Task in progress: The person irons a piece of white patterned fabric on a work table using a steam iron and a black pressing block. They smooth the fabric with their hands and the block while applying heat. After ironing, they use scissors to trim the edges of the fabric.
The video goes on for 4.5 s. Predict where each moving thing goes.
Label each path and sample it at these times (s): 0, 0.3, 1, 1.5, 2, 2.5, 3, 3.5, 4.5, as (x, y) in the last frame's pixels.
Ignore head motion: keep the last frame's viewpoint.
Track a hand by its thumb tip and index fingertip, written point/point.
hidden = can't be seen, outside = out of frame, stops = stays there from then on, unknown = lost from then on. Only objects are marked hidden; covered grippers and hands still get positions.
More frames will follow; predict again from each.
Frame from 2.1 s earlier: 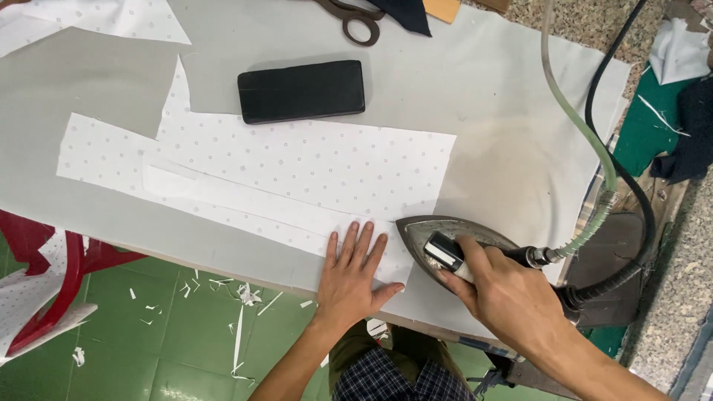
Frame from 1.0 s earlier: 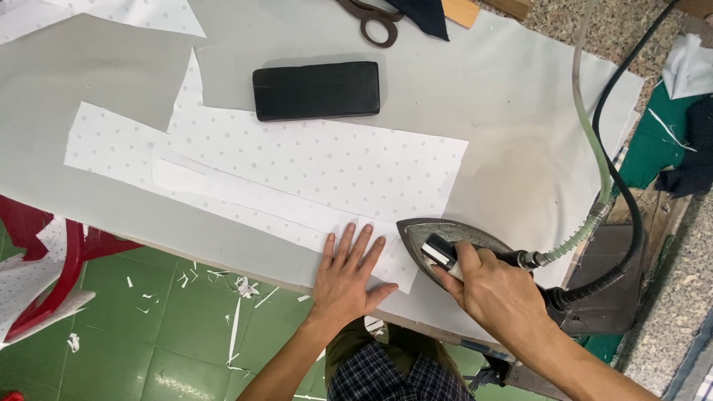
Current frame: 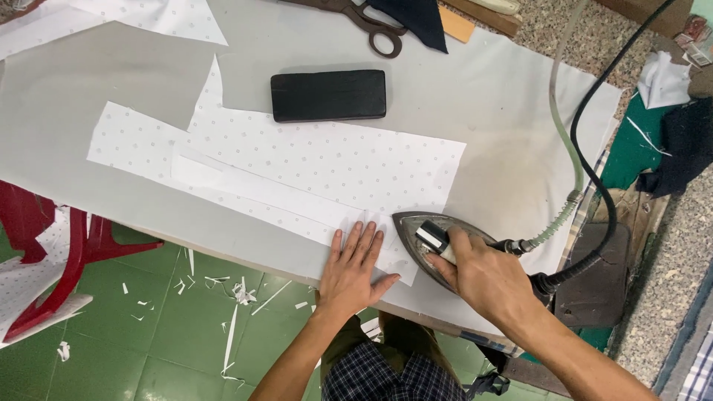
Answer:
steam iron: (461, 253) (457, 250) (439, 238) (420, 227) (385, 223) (390, 225) (386, 223) (382, 235) (381, 234)
black pressing block: (329, 96) (329, 96) (329, 96) (329, 96) (329, 96) (329, 96) (318, 116) (234, 199) (218, 193)
left hand: (401, 276)/(382, 231) (399, 272)/(380, 230) (397, 267)/(376, 228) (387, 270)/(360, 236) (429, 273)/(380, 257) (328, 130)/(303, 99) (331, 139)/(330, 99) (262, 209)/(234, 189) (245, 205)/(218, 187)
right hand: (433, 259)/(453, 238) (430, 261)/(448, 238) (413, 246)/(428, 221) (389, 234)/(404, 210) (358, 226)/(362, 191) (353, 221)/(376, 212) (351, 221)/(375, 209) (346, 225)/(371, 216) (350, 229)/(376, 219)

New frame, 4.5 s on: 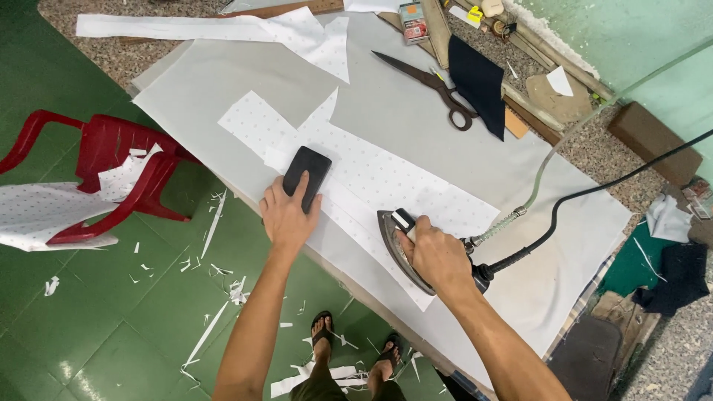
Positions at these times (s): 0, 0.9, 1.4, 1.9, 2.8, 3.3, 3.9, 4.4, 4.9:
steam iron: (423, 251) (425, 259) (429, 258) (440, 253) (439, 258) (442, 262) (538, 302) (547, 307) (509, 241)
black pressing block: (303, 179) (304, 176) (299, 176) (362, 217) (365, 218) (362, 219) (449, 266) (456, 273) (448, 275)
left hand: (319, 196)/(305, 175) (316, 192)/(305, 171) (312, 197)/(299, 171) (343, 229)/(369, 221) (348, 235)/(371, 226) (350, 235)/(375, 230) (459, 292)/(457, 263) (469, 302)/(461, 267) (293, 192)/(276, 169)
right hand: (401, 238)/(422, 238) (409, 232)/(428, 242) (404, 228)/(419, 234) (426, 215)/(439, 232) (428, 218)/(447, 244) (432, 224)/(448, 245) (549, 295)/(566, 281) (547, 300)/(574, 280) (500, 233)/(524, 214)

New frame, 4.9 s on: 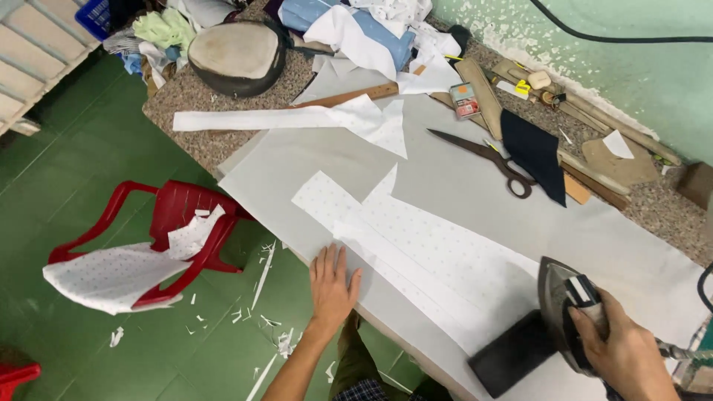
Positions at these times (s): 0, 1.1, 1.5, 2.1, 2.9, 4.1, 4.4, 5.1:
steam iron: (585, 323) (448, 286) (446, 286) (438, 276) (403, 245) (395, 240) (393, 240) (428, 276)
left hand: (359, 270)/(342, 248) (355, 261)/(349, 240) (359, 265)/(353, 231) (362, 261)/(355, 227) (359, 257)/(352, 226) (353, 251)/(345, 217) (354, 248)/(344, 218) (365, 262)/(357, 229)
right hand: (574, 314)/(597, 293) (418, 290)/(436, 272) (420, 293)/(436, 272) (413, 282)/(431, 261) (376, 254)/(394, 233) (372, 243)/(391, 231) (371, 243)/(391, 231) (408, 286)/(426, 268)

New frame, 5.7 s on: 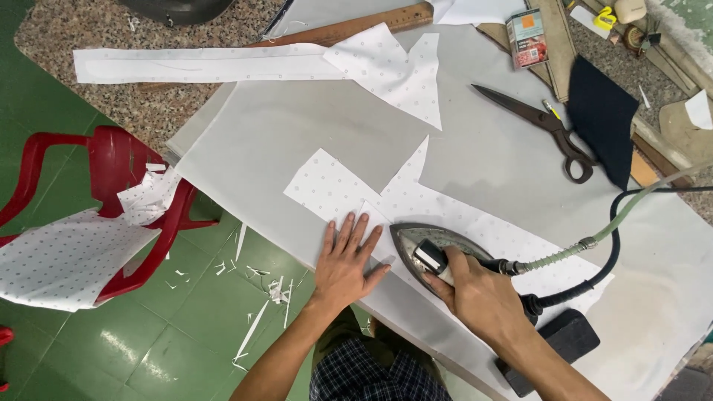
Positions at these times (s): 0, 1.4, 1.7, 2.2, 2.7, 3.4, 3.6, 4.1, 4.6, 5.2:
steam iron: (457, 267) (433, 248) (426, 246) (425, 248) (411, 232) (408, 240) (408, 240) (408, 238) (398, 219) (376, 206)
left hand: (391, 266)/(380, 224) (378, 254)/(359, 214) (378, 254)/(360, 215) (378, 253)/(359, 215) (377, 254)/(355, 217) (459, 343)/(451, 317) (476, 345)/(464, 328) (487, 321)/(471, 309) (476, 298)/(460, 285) (451, 285)/(431, 270)
right hand: (426, 278)/(448, 252) (402, 254)/(426, 234) (401, 246)/(421, 228) (398, 248)/(419, 232) (382, 230)/(404, 214) (384, 230)/(392, 199) (381, 230)/(394, 202) (374, 221)/(405, 214) (363, 212)/(389, 195) (340, 198)/(367, 178)

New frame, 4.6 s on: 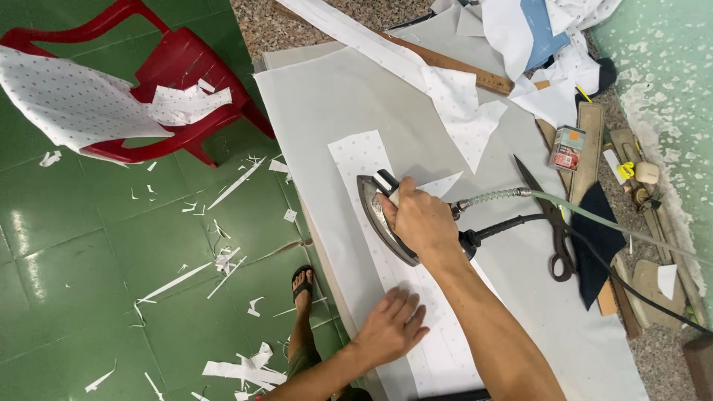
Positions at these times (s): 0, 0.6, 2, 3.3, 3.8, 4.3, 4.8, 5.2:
steam iron: (405, 219) (395, 198) (393, 220) (392, 223) (384, 205) (377, 192) stops
black pressing block: (457, 397) hidden (425, 332) (429, 335) (428, 336) (429, 338) (392, 282) (391, 281)
left hand: (431, 327)/(422, 309) (416, 304)/(406, 281) (421, 347)/(449, 337) (422, 367)/(452, 341) (422, 364)/(452, 339) (428, 349)/(451, 342) (399, 307)/(412, 274) (401, 305)/(410, 275)
right hand: (382, 197)/(409, 197) (371, 174)/(401, 172) (372, 191)/(399, 197) (364, 202)/(395, 203) (363, 180)/(390, 181) (354, 167)/(382, 166) (348, 167)/(378, 166) (345, 164)/(374, 163)

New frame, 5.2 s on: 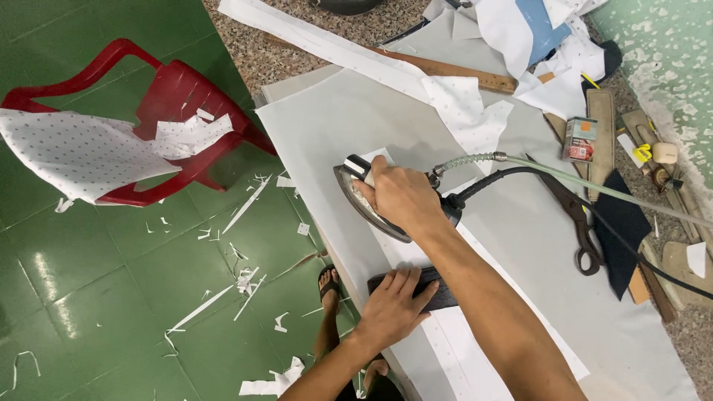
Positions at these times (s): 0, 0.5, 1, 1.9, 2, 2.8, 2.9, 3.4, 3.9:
steam iron: (390, 200) (386, 197) (381, 181) (486, 266) (474, 275) (475, 335) (480, 348) (490, 361) (481, 359)
black pressing block: (416, 290) (410, 284) (391, 272) (387, 207) (386, 205) (385, 192) stops
left hand: (429, 313)/(434, 282) (415, 302)/(424, 275) (402, 293)/(404, 261) (387, 229)/(393, 205) (387, 227)/(393, 202) (387, 208)/(390, 190) (385, 208)/(389, 190) (381, 202)/(387, 187) (380, 199)/(388, 186)
right hand: (356, 182)/(385, 177) (352, 183)/(382, 174) (344, 170)/(372, 157) (454, 259)/(479, 249) (440, 267)/(465, 256) (451, 314)/(468, 319) (458, 328)/(474, 329) (459, 344)/(484, 336) (456, 337)/(481, 336)

